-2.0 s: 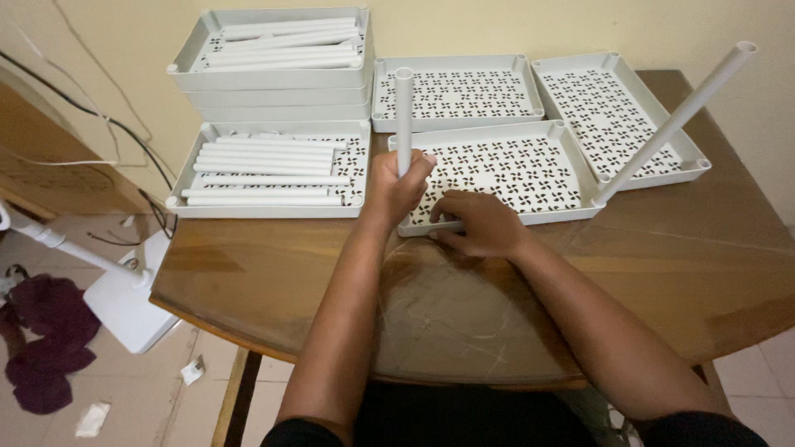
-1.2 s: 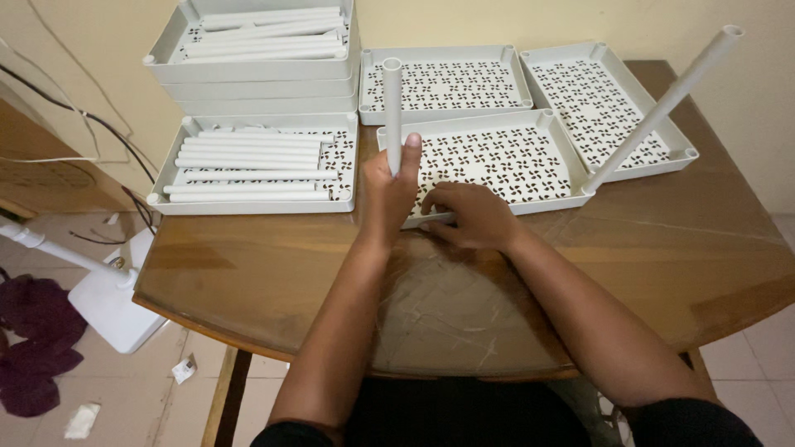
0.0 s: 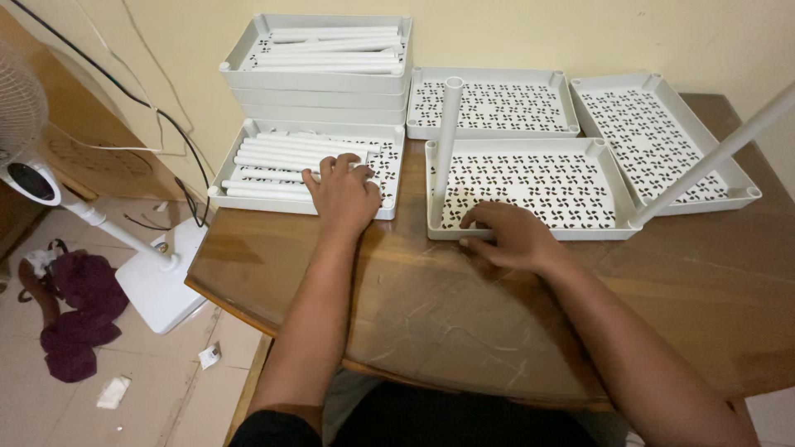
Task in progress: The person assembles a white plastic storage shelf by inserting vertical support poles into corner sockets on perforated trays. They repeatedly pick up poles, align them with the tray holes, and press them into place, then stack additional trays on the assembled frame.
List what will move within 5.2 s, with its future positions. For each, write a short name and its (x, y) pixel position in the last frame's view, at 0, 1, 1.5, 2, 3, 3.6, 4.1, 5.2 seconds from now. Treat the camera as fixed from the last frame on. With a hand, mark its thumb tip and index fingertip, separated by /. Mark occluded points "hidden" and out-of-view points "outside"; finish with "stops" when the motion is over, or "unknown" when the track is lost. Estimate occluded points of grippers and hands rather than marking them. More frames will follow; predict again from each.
white perforated tray: (528, 189) (531, 199) (553, 230) (556, 231) (554, 241) stops
white plastic pole: (298, 178) (360, 143) (431, 165) (482, 152) (435, 129) (452, 136) stops
left hand: (366, 187)/(370, 178) (371, 154)/(375, 148) (438, 140)/(434, 107) (475, 197)/(483, 184) (452, 155)/(449, 171) (461, 157)/(459, 157) (478, 149)/(453, 180) (464, 134)/(459, 171)
right hand: (465, 242)/(467, 228) (475, 266)/(485, 252) (503, 308)/(507, 273) (505, 307)/(504, 268) (491, 275)/(502, 271) (481, 264)/(500, 269) (495, 256)/(493, 265) (493, 247)/(492, 258)

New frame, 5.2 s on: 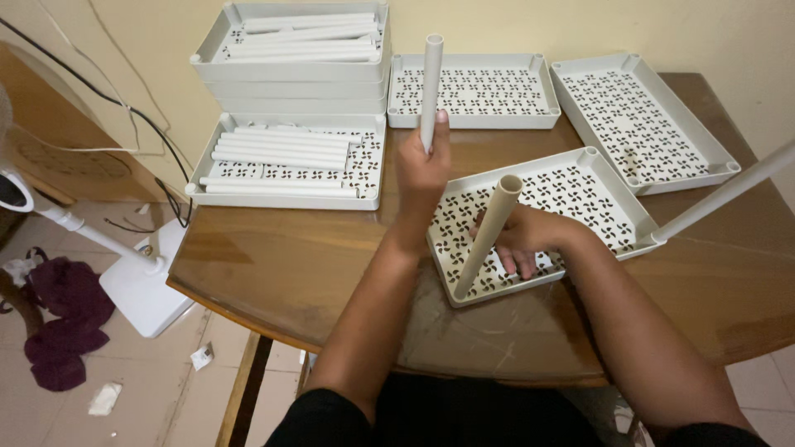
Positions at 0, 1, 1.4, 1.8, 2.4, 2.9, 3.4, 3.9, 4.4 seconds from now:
white plastic pole: (429, 122) (424, 120) (421, 117) (422, 118) (424, 116) (420, 115) (421, 107) stops
white plastic pole: (271, 183) (271, 183) (271, 183) (271, 183) (271, 183) (271, 183) (271, 183) (276, 182) (387, 153)
left hand: (444, 117)/(441, 156) (442, 110)/(437, 143) (441, 119)/(430, 149) (445, 128)/(437, 124) (442, 125)/(429, 159) (433, 147)/(423, 146) (346, 189)/(351, 188) (347, 185)/(355, 179) (397, 142)/(391, 122)

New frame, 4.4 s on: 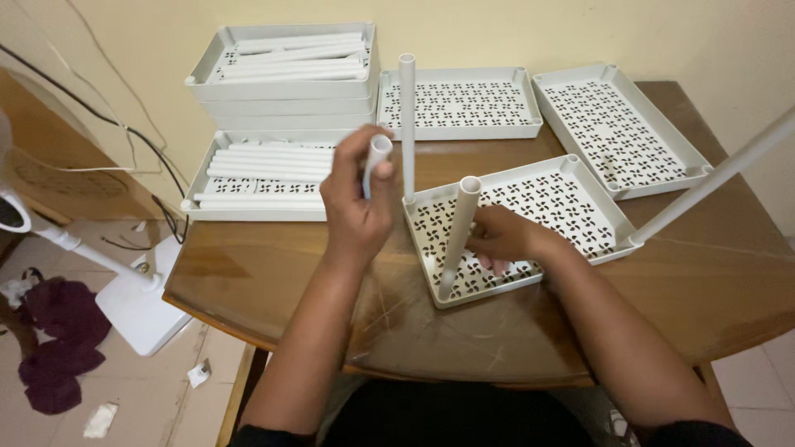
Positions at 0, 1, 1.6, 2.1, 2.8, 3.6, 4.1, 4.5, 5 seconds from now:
white perforated tray: (522, 230) (518, 232) (524, 229) (518, 223) (495, 193) (499, 190) (494, 207) (484, 226) (478, 232)
white plastic pole: (374, 168) (581, 84) (529, 116) (529, 124) (567, 120) outside (684, 113) (658, 114) (643, 113)
left hand: (385, 158)/(379, 140) (495, 266)/(501, 215) (457, 185)/(488, 188) (480, 244)/(475, 251) (502, 234)/(506, 212) (498, 256)/(504, 229) (494, 257)/(487, 249) (506, 283)/(478, 274) (536, 224)/(523, 180)
right hand: (466, 242)/(460, 241) (556, 135)/(552, 130) (532, 154)/(536, 150) (531, 157)/(536, 150) (549, 158)/(548, 145) (787, 199)/outside (660, 117)/(657, 111) (635, 120)/(624, 133) (606, 120)/(601, 150)

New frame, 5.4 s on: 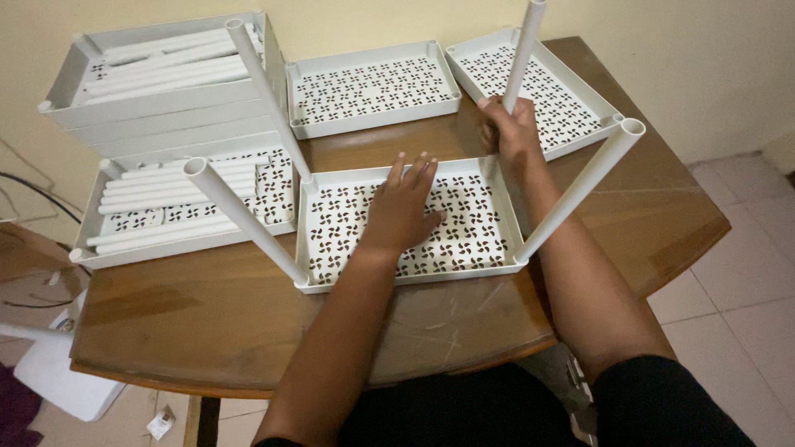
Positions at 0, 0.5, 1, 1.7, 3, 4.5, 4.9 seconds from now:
right hand: (484, 100)/(495, 122) (487, 94)/(492, 100) (496, 78)/(500, 114) (497, 83)/(511, 111) (492, 95)/(508, 118) (494, 90)/(507, 124) (494, 90)/(493, 120)

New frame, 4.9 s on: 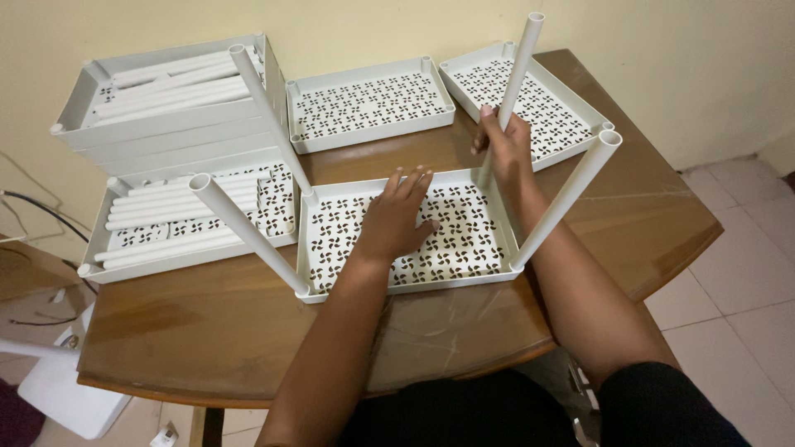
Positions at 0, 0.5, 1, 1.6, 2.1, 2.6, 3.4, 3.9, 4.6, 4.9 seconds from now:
white perforated tray: (405, 233) (406, 233) (413, 241) (417, 218) (412, 223) (399, 200) (395, 177) stops
white plastic pole: (564, 201) (564, 201) (564, 201) (564, 201) (564, 201) (564, 201) (520, 117) stops
white plastic pole: (511, 99) (515, 98) (514, 100) (506, 98) (503, 88) (470, 55) stops
left hand: (436, 227)/(429, 172) (435, 225)/(429, 171) (436, 228)/(430, 173) (435, 226)/(427, 174) (461, 274)/(456, 222) (448, 248)/(452, 215) (430, 216)/(431, 203) (427, 218)/(431, 202) stops
right hand: (486, 105)/(486, 134) (487, 102)/(493, 133) (482, 115)/(501, 141) (484, 115)/(492, 135) (496, 109)/(489, 107) (596, 98)/(537, 113) (495, 115)/(505, 157) stops

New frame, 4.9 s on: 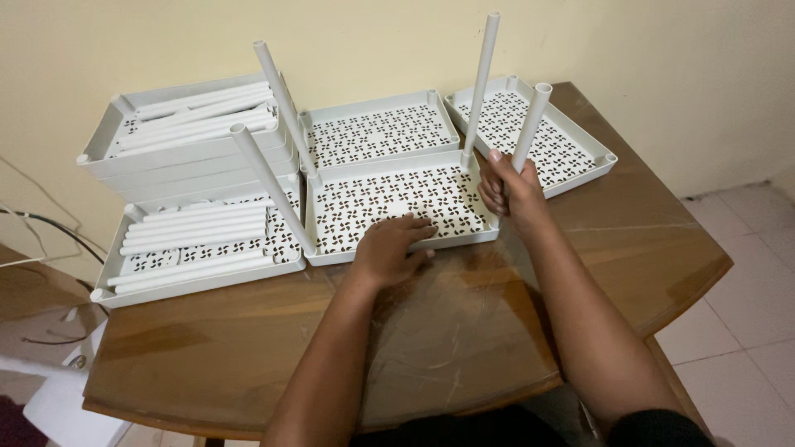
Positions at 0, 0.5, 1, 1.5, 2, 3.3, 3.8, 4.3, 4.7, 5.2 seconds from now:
white perforated tray: (537, 137) (537, 137) (537, 137) (537, 137) (537, 137) (522, 136) (540, 91) (612, 84) (521, 93) (377, 120)
left hand: (430, 255)/(433, 232) (426, 252)/(432, 233) (424, 253)/(432, 234) (423, 252)/(430, 230) (423, 251)/(431, 230) (427, 254)/(428, 232) (427, 256)/(428, 232) (421, 254)/(428, 231) (428, 233)/(428, 209) (420, 230)/(381, 180)
right hand: (494, 153)/(504, 188) (493, 153)/(499, 185) (487, 165)/(501, 198) (476, 162)/(495, 192) (485, 160)/(498, 191) (505, 175)/(518, 165) (549, 139)/(557, 138) (565, 151)/(571, 149) (488, 191)/(493, 189) (420, 230)/(423, 227)

